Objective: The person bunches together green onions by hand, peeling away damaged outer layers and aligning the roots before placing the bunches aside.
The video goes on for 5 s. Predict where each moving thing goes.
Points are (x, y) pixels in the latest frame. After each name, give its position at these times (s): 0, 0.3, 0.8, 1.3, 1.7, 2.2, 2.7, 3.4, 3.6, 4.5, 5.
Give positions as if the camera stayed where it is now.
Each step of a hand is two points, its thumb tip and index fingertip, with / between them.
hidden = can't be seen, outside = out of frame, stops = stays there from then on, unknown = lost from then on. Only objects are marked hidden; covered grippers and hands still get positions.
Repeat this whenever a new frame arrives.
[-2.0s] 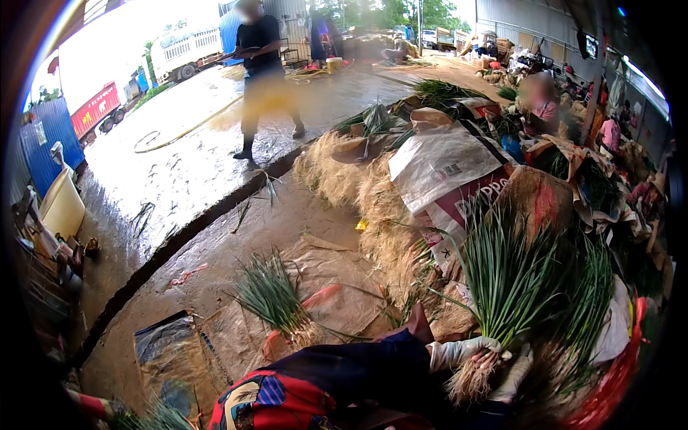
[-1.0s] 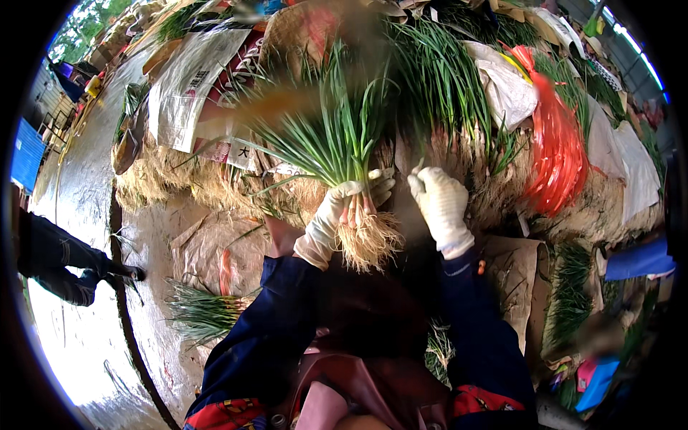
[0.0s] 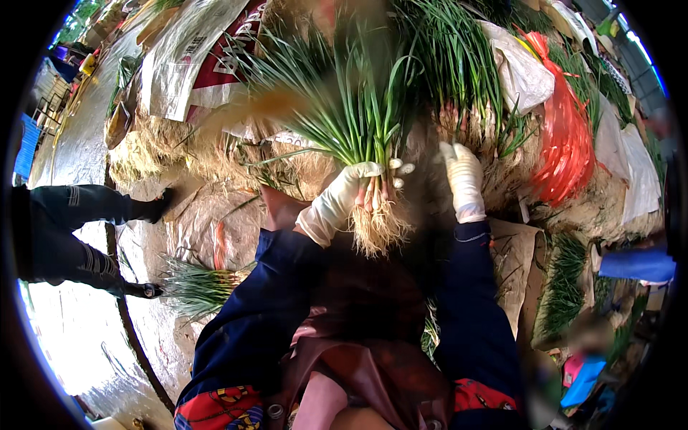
large bunch of green onions: (362, 142) (374, 143) (362, 138) (381, 135) (367, 103) (388, 122) (386, 126) (433, 147) (421, 144) (395, 182) (371, 168)
left hand: (379, 165)/(403, 162) (386, 171)/(407, 170) (367, 162)/(394, 157) (391, 165)/(401, 169) (381, 122)/(402, 114) (402, 149)/(425, 149) (402, 152)/(422, 151) (469, 180)/(481, 174) (453, 179)/(462, 175) (380, 271)/(391, 250) (306, 152)/(310, 147)
right hand: (441, 145)/(442, 158) (409, 138)/(419, 136) (452, 195)/(448, 191) (403, 174)/(399, 165) (453, 115)/(464, 118) (435, 129)/(433, 137) (456, 169)/(462, 162) (516, 211)/(498, 170) (501, 189)/(476, 162) (533, 153)/(518, 157) (663, 243)/(661, 214)

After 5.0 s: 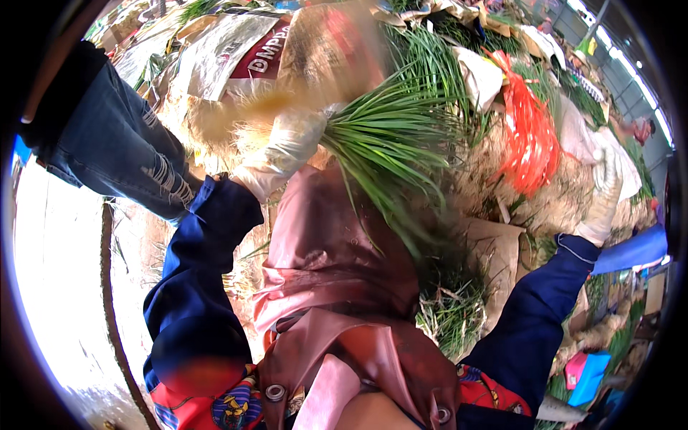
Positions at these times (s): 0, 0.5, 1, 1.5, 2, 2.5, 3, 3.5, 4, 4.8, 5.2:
large bunch of green onions: (360, 140) (340, 170) (329, 184) (317, 202) (312, 203) (313, 207) (307, 212) (312, 215) (304, 213) stops
left hand: (312, 125)/(315, 123) (293, 153)/(290, 148) (279, 176)/(285, 159) (272, 191)/(278, 172) (268, 196)/(273, 177) (272, 201)/(279, 181) (267, 209)/(269, 191) (268, 204)/(272, 192) (262, 201)/(267, 192) (259, 206)/(267, 192) (256, 207)/(263, 197)
right hand: (614, 154)/(604, 136) (465, 166)/(455, 160) (465, 158)/(455, 158) (416, 175)/(422, 168) (393, 192)/(398, 168) (369, 201)/(358, 177) (353, 205)/(348, 192) (537, 184)/(535, 174) (396, 222)/(401, 216) (388, 219)/(400, 207) (410, 212)/(416, 215)

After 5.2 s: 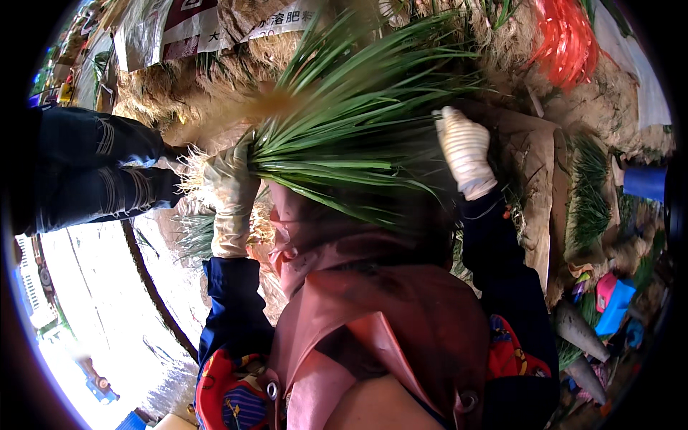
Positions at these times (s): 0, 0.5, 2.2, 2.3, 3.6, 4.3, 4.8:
large bunch of green onions: (306, 148) (296, 149) (243, 228) (234, 232) (213, 238) stops
left hand: (246, 153)/(249, 139) (244, 156)/(243, 136) (246, 217)/(239, 211) (244, 225)/(238, 219) (253, 233)/(254, 236) (268, 242)/(269, 238) (250, 232)/(254, 232)
right hand: (439, 116)/(448, 119) (479, 134)/(482, 133) (481, 84)/(473, 92) (496, 82)/(488, 89) (454, 128)/(456, 129) (463, 146)/(464, 145) (464, 159)/(464, 158)

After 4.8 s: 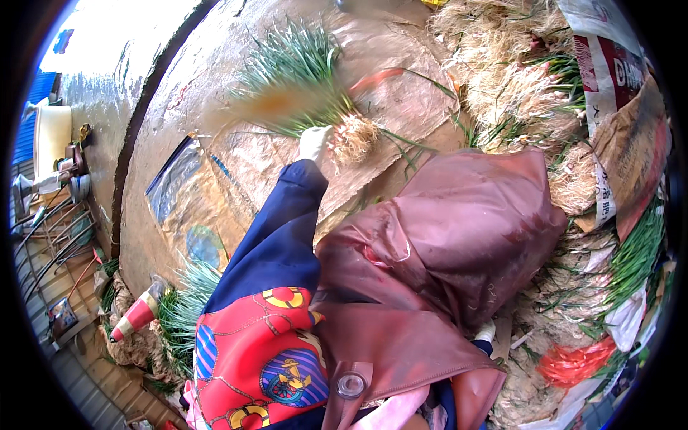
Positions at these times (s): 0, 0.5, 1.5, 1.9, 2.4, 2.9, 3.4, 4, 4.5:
small bunch of green onions: hidden hidden hidden hidden hidden (576, 272) (575, 273) (565, 267) (573, 294)
left hand: (331, 128)/(332, 131) (329, 117)/(331, 121) (476, 83)/(477, 71) (596, 203)/(601, 190) (586, 283)/(583, 281) (559, 279)/(552, 277) (556, 281)/(552, 285) (549, 287)/(545, 292) (547, 309)/(542, 312)
right hand: (480, 317)/(480, 314) (479, 324)/(478, 322) (549, 288)/(558, 285) (583, 265)/(589, 274) (588, 266)/(581, 270) (554, 289)/(550, 289) (582, 294)/(568, 263) (561, 271)/(557, 267) (568, 298)/(560, 286)

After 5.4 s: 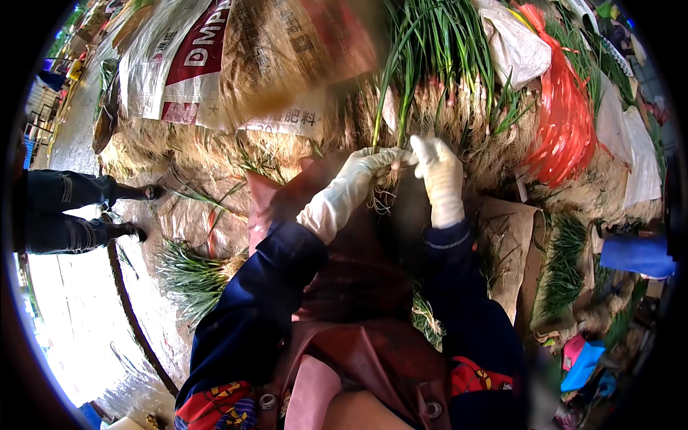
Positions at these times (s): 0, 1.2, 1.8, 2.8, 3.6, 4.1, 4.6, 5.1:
small bunch of green onions: (388, 131) (331, 84) (342, 113) (370, 142) (318, 121) (312, 123) (329, 122) (308, 119)
left hand: (393, 149)/(400, 155) (336, 101)/(359, 109) (373, 140)/(385, 139) (385, 175)/(393, 176) (331, 134)/(348, 140) (345, 142)/(358, 144) (346, 137)/(360, 139) (344, 137)/(360, 134)
right hand: (408, 143)/(408, 148) (441, 190)/(451, 185) (417, 86)/(423, 93) (415, 131)/(413, 142) (424, 108)/(437, 121) (421, 88)/(429, 87) (405, 99)/(410, 103) (441, 169)/(442, 163)

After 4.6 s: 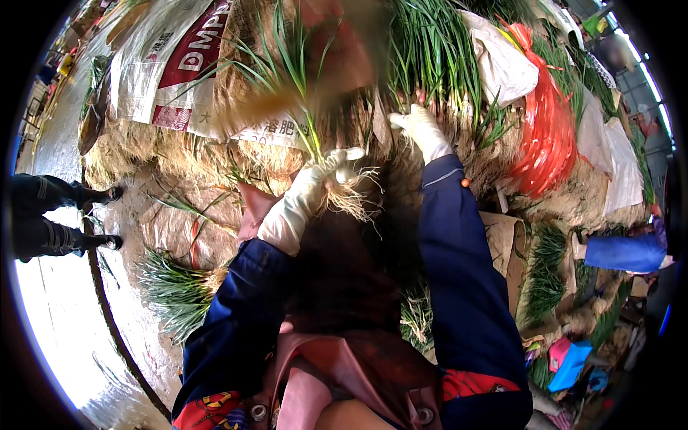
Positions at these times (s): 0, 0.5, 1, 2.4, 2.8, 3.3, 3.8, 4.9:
small bunch of green onions: (313, 138) (292, 134) (294, 131) (307, 131) (313, 131) (348, 130) (353, 143) (338, 155)
handful of green onions: hidden hidden (428, 80) (408, 47) (416, 77) (391, 117) (388, 131) (385, 139)
left hand: (329, 152)/(342, 154) (329, 153)/(343, 149) (325, 153)/(338, 147) (335, 157)/(348, 152) (345, 150)/(359, 148) (368, 161)/(374, 161) (369, 170)/(377, 170) (369, 184)/(363, 184)
right hand: (385, 113)/(390, 118) (421, 181)/(421, 176) (418, 100)/(426, 99) (416, 50)/(412, 46) (437, 92)/(421, 89) (398, 131)/(384, 134) (384, 147)/(381, 143) (372, 157)/(367, 147)

